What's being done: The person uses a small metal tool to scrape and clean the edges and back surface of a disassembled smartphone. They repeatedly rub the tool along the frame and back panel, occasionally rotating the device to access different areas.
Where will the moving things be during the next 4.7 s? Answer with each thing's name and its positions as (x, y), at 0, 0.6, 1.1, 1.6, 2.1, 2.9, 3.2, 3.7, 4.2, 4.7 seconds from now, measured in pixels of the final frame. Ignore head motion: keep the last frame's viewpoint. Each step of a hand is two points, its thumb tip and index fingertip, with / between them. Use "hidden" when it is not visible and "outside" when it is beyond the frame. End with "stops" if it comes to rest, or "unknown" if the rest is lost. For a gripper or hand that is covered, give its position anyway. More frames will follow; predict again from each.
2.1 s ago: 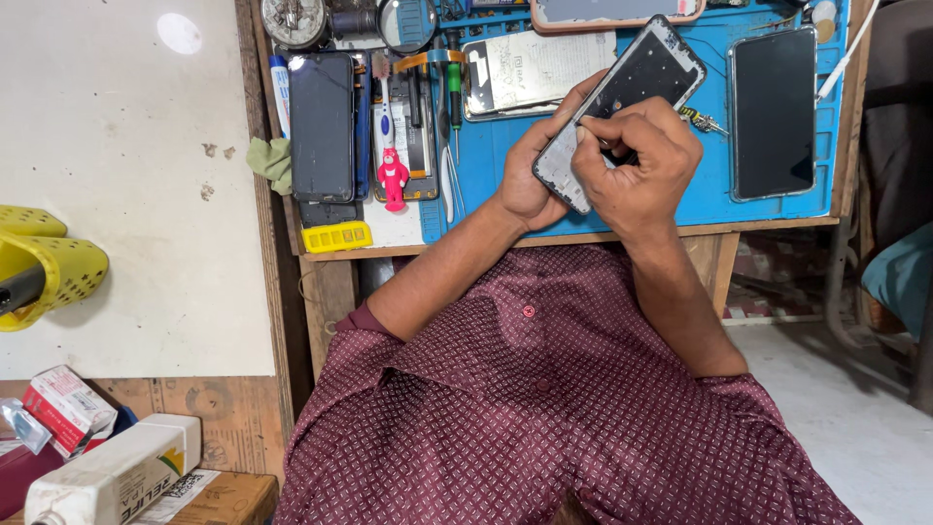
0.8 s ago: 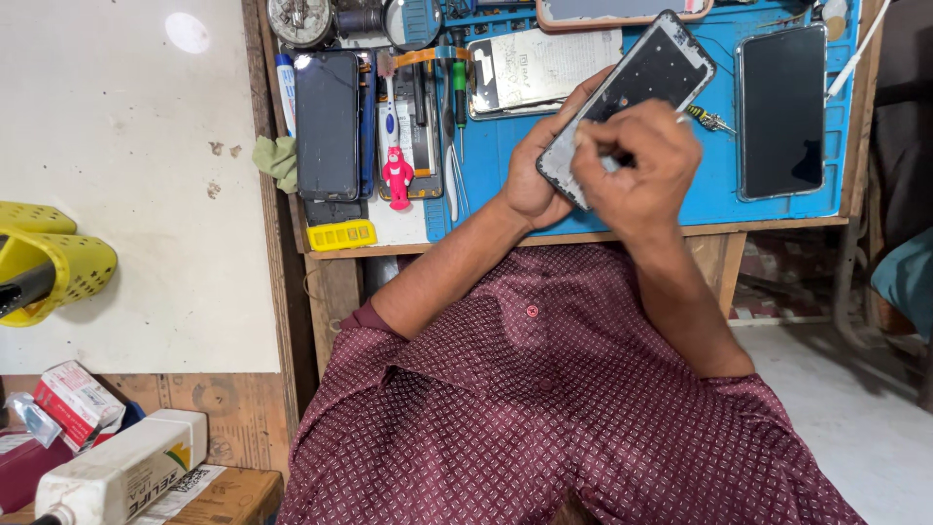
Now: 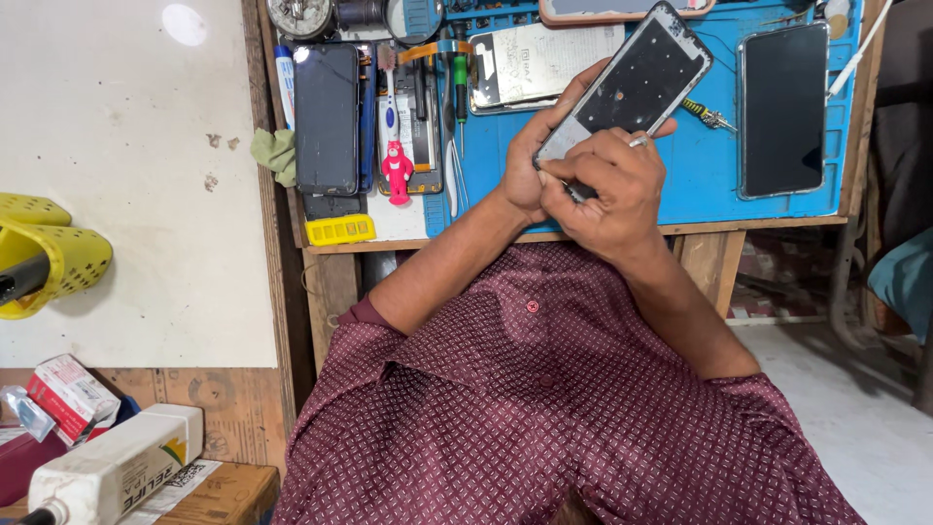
disassembled smartphone frame: (622, 101) (629, 103) (633, 105) (627, 103) (628, 103) (627, 118) stops
small metal scraping tool: (541, 168) (558, 150) (573, 144) (549, 161) (548, 168) (583, 130) (584, 129) (579, 137) (581, 136) (590, 126)
left hand: (561, 105)/(613, 61) (570, 107)/(617, 72) (575, 109)/(621, 74) (571, 103)/(620, 71) (570, 106)/(620, 69) (572, 113)/(621, 76) stops
right hand: (545, 179)/(550, 169) (561, 158)/(571, 150) (578, 149)/(587, 141) (557, 168)/(563, 155) (558, 175)/(559, 161) (586, 135)/(597, 124) (585, 136)/(597, 125) (581, 143)/(593, 131) (582, 140)/(595, 130) (592, 134)/(603, 124)

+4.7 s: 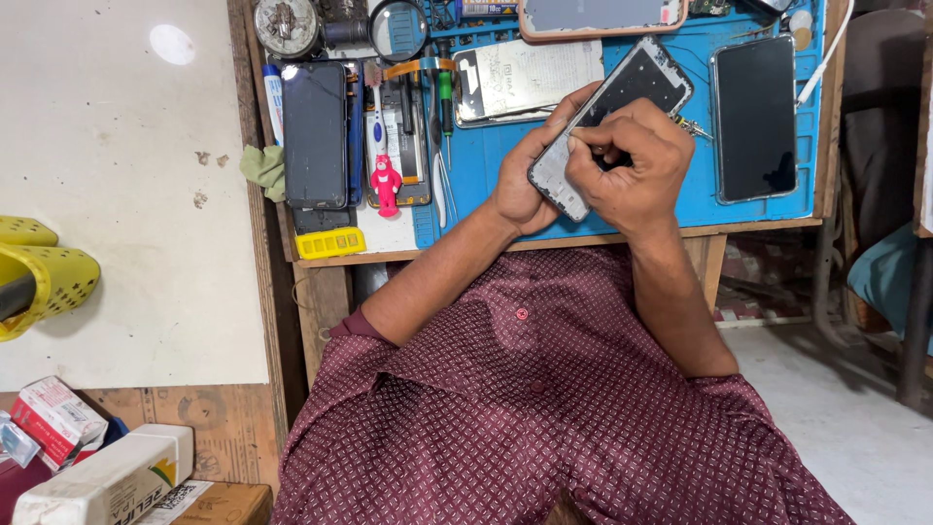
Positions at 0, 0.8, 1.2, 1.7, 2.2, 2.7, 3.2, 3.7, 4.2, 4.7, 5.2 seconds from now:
disassembled smartphone frame: (609, 128) (601, 133) (597, 137) (595, 131) (600, 130) (600, 128) (589, 134) (582, 138) (580, 137) (583, 143) (586, 130)
small metal scraping tool: (570, 134) (577, 125) (583, 131) (585, 119) (566, 136) (570, 130) (572, 122) (561, 140) (569, 123) stops
left hand: (558, 122)/(602, 85) (556, 116)/(599, 89) (554, 112)/(593, 87) (550, 111)/(591, 81) (555, 112)/(596, 83) (554, 112)/(594, 83) (547, 110)/(587, 85) (543, 114)/(584, 87) (540, 113)/(582, 88) (549, 120)/(592, 81) (545, 111)/(580, 87)
right hand: (573, 142)/(583, 131) (581, 132)/(592, 122) (591, 139)/(596, 121) (594, 132)/(594, 113) (575, 145)/(579, 133) (577, 140)/(582, 129) (575, 132)/(580, 121) (567, 142)/(574, 131) (575, 131)/(581, 118) (706, 78)/(706, 69) (576, 134)/(576, 121)

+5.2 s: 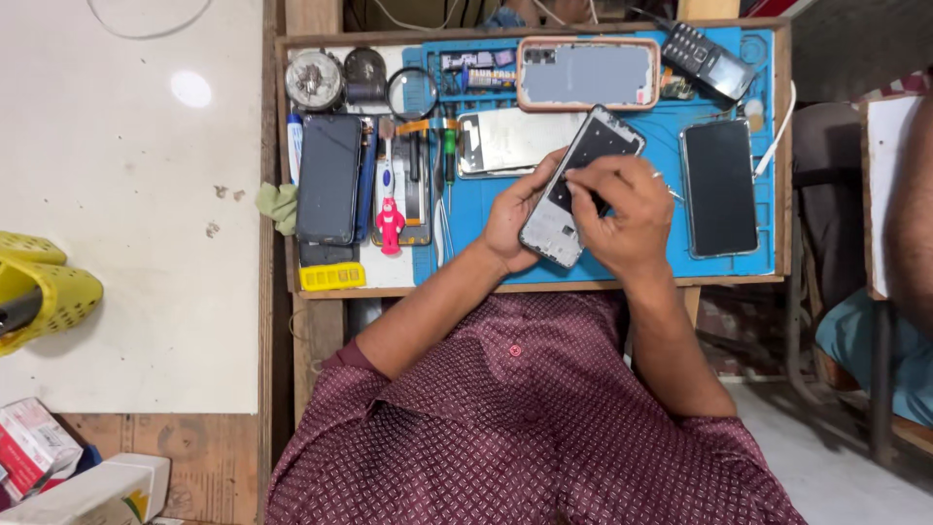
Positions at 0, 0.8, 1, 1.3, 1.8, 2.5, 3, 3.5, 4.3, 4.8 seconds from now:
disassembled smartphone frame: (582, 185) (591, 188) (588, 190) (589, 188) (586, 187) (570, 208) (574, 198) (573, 202) (568, 224) (572, 225)
small metal scraping tool: (566, 178) (566, 181) (565, 186) (566, 177) (570, 172) (559, 194) (574, 167) (574, 164) (577, 184) (584, 173)
left hand: (545, 167)/(577, 149) (552, 168)/(585, 148) (553, 167)/(587, 149) (551, 168)/(583, 149) (551, 161)/(585, 147) (544, 170)/(579, 161) (549, 164)/(586, 154) (549, 168)/(588, 155) (553, 186)/(584, 149) (550, 191)/(583, 152)
right hand: (573, 187)/(574, 177) (571, 190)/(578, 179) (570, 191)/(576, 180) (571, 185)/(580, 177) (572, 179)/(584, 174) (562, 195)/(574, 189) (575, 175)/(583, 167) (576, 173)/(586, 166) (581, 187)/(590, 181) (587, 179)/(594, 174)

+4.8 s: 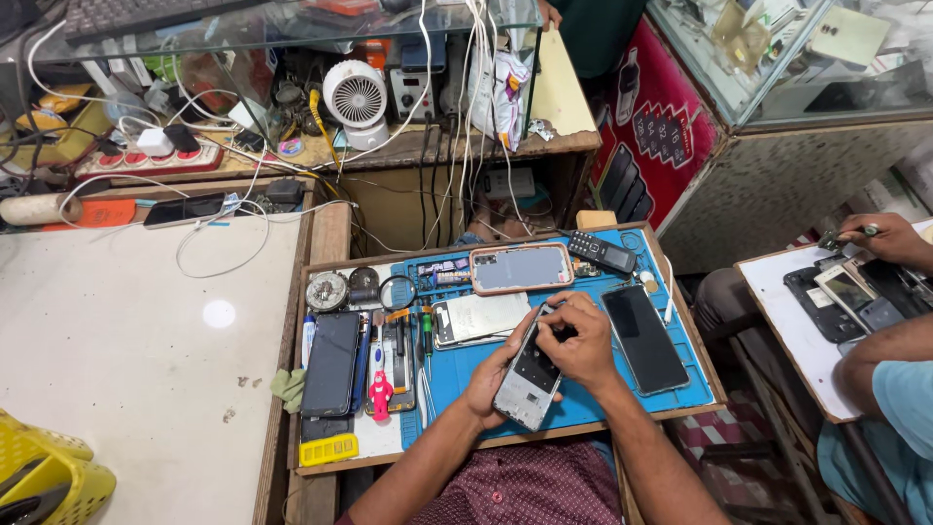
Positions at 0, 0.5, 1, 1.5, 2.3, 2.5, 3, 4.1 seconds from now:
disassembled smartphone frame: (538, 366) (540, 364) (542, 364) (541, 366) (545, 352) stops
small metal scraping tool: (538, 322) (548, 306) (554, 304) (554, 305) (553, 295) (545, 305) (515, 349) (520, 345)
right hand: (541, 327)/(545, 322) (549, 310)/(555, 306) (557, 305)/(562, 300) (556, 307)/(561, 301) (558, 299)/(562, 294) (545, 313)/(553, 309) (521, 354)/(525, 349) (528, 351)/(529, 344)

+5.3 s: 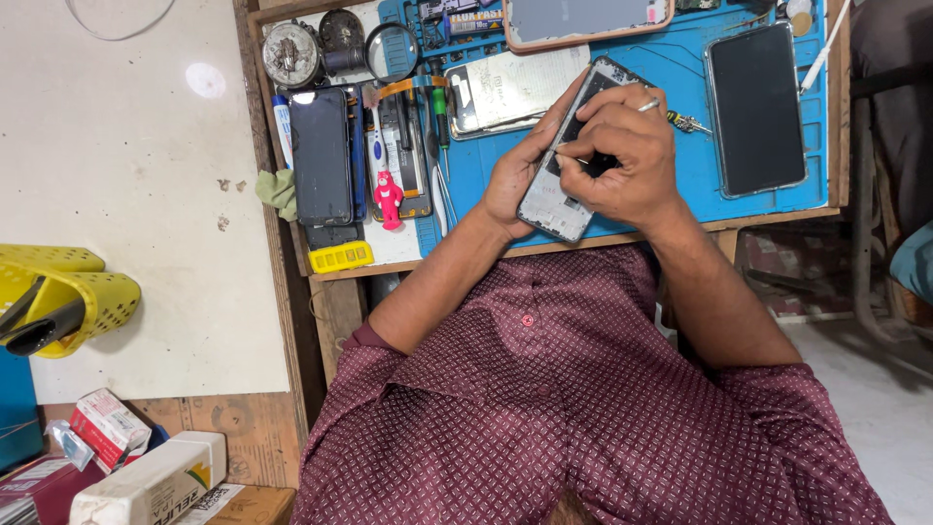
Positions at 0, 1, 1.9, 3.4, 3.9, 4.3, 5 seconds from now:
disassembled smartphone frame: (588, 150) (583, 151) (593, 158) (590, 164) (575, 167) (582, 140) (585, 126)
small metal scraping tool: (557, 152) (558, 148) (612, 82) (612, 78) (602, 77) (600, 88) (548, 90)
left hand: (555, 122)/(586, 76) (554, 123)/(586, 78) (561, 126)/(599, 83) (561, 130)/(596, 86) (527, 101)/(598, 98) (522, 71)/(606, 64) (500, 74)/(599, 45)
right hand: (564, 161)/(571, 155) (563, 156)/(569, 146) (619, 100)/(630, 97) (616, 79)/(632, 81) (610, 79)/(618, 66) (608, 92)/(610, 75) (559, 94)/(563, 79)

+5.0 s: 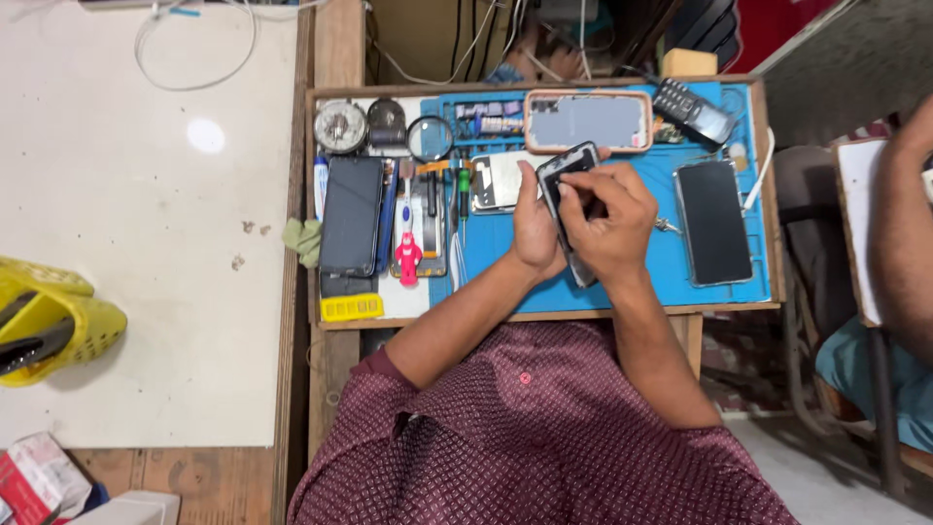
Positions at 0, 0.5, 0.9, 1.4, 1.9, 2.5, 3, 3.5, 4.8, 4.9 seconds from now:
left hand: (518, 162)/(598, 154) (525, 163)/(590, 167) (525, 166)/(598, 159) (528, 168)/(604, 163) (534, 168)/(605, 163) (527, 170)/(610, 164) (539, 172)/(610, 168) (536, 170)/(601, 174) (545, 171)/(608, 185) (545, 171)/(607, 182)
right hand: (568, 186)/(573, 175) (555, 177)/(564, 167) (554, 181)/(563, 173) (548, 194)/(554, 184) (562, 184)/(570, 175) (559, 195)/(566, 187) (568, 191)/(576, 183) (557, 198)/(563, 187) (566, 191)/(572, 182) (567, 193)/(572, 184)

